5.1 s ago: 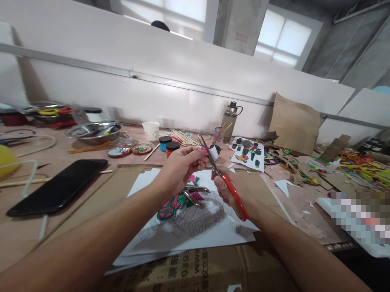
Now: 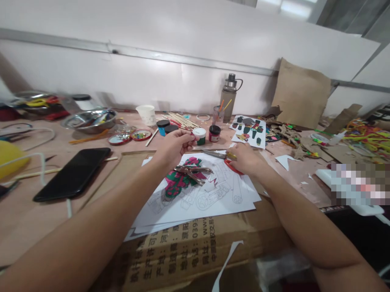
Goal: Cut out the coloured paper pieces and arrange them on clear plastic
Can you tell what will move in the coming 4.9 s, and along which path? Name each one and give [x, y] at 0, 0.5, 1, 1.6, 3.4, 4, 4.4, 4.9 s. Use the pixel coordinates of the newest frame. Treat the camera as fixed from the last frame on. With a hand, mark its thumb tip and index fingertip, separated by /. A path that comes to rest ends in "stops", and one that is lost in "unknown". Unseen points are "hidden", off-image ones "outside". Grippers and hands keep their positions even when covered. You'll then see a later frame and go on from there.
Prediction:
green paint jar with white lid: [199, 136] [199, 136] [199, 136] [199, 136] [200, 130] [193, 133] [191, 133] [194, 136]
left hand: [198, 138]/[192, 138] [191, 137]/[186, 137] stops
right hand: [233, 161]/[225, 156] [207, 193]/[201, 180] [230, 185]/[231, 186] [266, 174]/[262, 170] [196, 134]/[198, 121] [190, 138]/[190, 126] [186, 137]/[190, 119] [233, 166]/[232, 160]

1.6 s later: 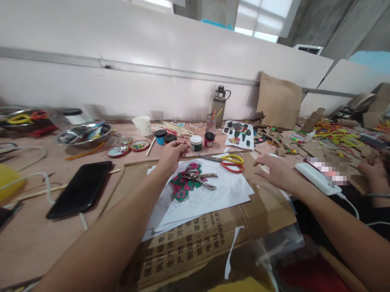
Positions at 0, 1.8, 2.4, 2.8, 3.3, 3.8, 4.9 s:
red and yellow scissors: [225, 161] [225, 161] [225, 161] [226, 162] [227, 162] [254, 156] [275, 166]
right hand: [256, 170]/[253, 168] [193, 140]/[194, 129] [187, 145]/[186, 133] [184, 145]/[186, 127] [228, 167]/[227, 161] [258, 160]/[251, 153] unknown

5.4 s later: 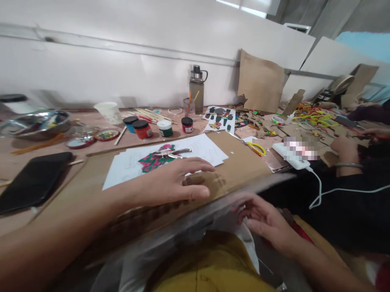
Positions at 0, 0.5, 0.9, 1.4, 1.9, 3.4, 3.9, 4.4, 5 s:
clear plastic sheet: [204, 219] [206, 208] [206, 198] [207, 198] [208, 223] [224, 210] [219, 215] [209, 225] [219, 220]
flattened printed cardboard stack: [165, 187] [161, 181] [160, 182] [159, 182] [149, 186] stops
left hand: [211, 190]/[214, 173] [204, 199]/[204, 204] [202, 189]/[204, 197] [203, 186]/[207, 194] [203, 229]/[212, 204] [213, 239]/[222, 235] [215, 228]/[222, 201] [199, 193]/[211, 182] [211, 233]/[216, 197]
right hand: [246, 224]/[235, 202] [228, 214]/[220, 199] [236, 193]/[223, 190] [229, 201]/[225, 196] [253, 217]/[237, 212] [249, 226]/[242, 209] [244, 203]/[232, 217] [255, 200]/[239, 214] [249, 230]/[238, 213]

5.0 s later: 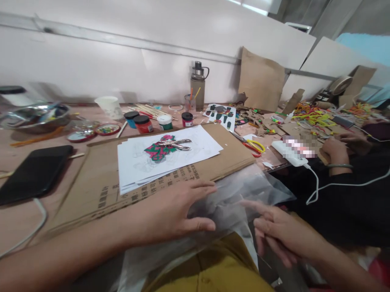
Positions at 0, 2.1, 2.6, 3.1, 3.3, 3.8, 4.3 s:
clear plastic sheet: [219, 213] [207, 206] [205, 233] [212, 234] [214, 234] [213, 233] [213, 242]
left hand: [212, 224]/[217, 190] [178, 212]/[200, 192] unknown
right hand: [249, 222]/[238, 207] [232, 201]/[216, 200] [269, 225]/[238, 219] [259, 235]/[236, 231] [267, 243]/[240, 236] [292, 254]/[262, 247] [281, 245]/[258, 239]

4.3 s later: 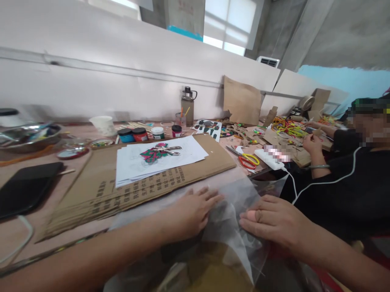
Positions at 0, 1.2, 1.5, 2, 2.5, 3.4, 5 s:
clear plastic sheet: [201, 239] [205, 221] [205, 221] [202, 215] [191, 207] stops
left hand: [203, 215]/[223, 199] [197, 180]/[206, 172] [193, 189]/[205, 178] [190, 188]/[203, 183] [194, 159]/[192, 168] [193, 150]/[187, 164] [193, 153]/[189, 166]
right hand: [256, 228]/[238, 227] [282, 221]/[266, 210] [252, 175]/[248, 172] [238, 169]/[234, 164] [238, 186]/[238, 165] [239, 175]/[235, 174] [227, 170]/[220, 158]

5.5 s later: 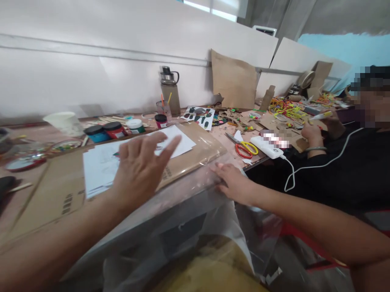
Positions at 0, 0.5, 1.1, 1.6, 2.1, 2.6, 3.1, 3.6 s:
clear plastic sheet: [177, 215] [178, 219] [174, 204] [170, 195] [164, 191] [166, 186] [166, 195] [160, 191]
left hand: [167, 160]/[180, 146] [222, 167]/[223, 152] [208, 142]/[202, 142] [196, 131]/[182, 130] unknown
right hand: [217, 186]/[210, 171] [206, 196]/[204, 185] [210, 194]/[203, 175] [210, 183]/[210, 166] [209, 183]/[206, 171] [209, 178]/[209, 157] [181, 166]/[186, 142] [206, 165]/[204, 172]

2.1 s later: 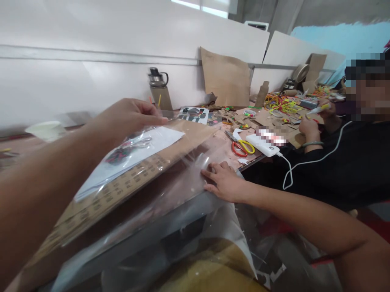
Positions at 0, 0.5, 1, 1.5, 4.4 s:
clear plastic sheet: [155, 199] [155, 195] [154, 204] [148, 200] [174, 199]
right hand: [203, 187]/[201, 174] [203, 181]/[203, 159] [172, 171]/[175, 145] [198, 169]/[196, 176] [268, 146]/[281, 140]

